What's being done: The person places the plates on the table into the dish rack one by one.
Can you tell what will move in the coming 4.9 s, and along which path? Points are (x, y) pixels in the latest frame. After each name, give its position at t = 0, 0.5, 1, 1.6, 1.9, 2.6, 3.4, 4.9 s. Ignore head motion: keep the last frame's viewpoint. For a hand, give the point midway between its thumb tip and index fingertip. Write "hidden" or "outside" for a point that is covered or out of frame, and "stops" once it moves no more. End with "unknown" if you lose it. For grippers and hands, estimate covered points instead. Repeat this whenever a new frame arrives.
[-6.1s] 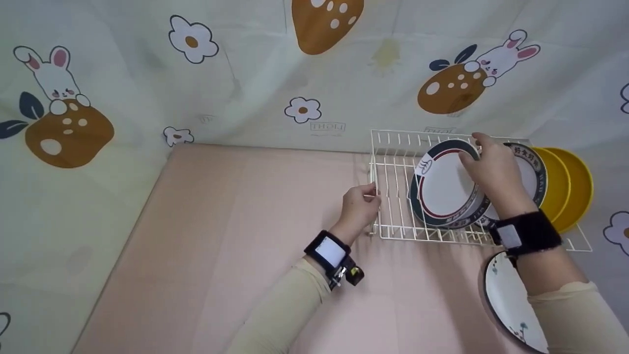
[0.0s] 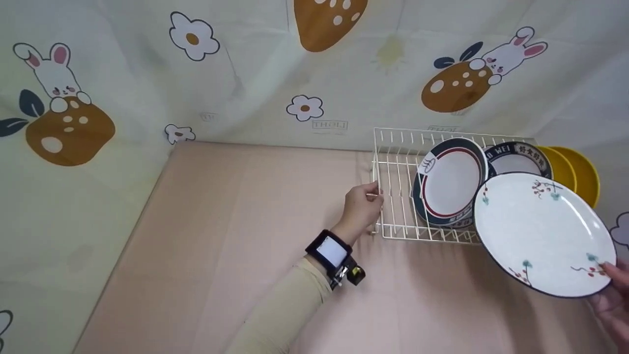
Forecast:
white floral plate with black rim: hidden hidden hidden (459, 159) (449, 161) (436, 163) (421, 177) (419, 183)

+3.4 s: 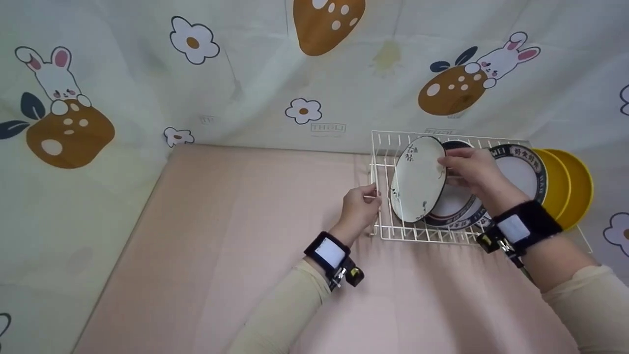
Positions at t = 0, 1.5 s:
right hand: (437, 159) (443, 178)

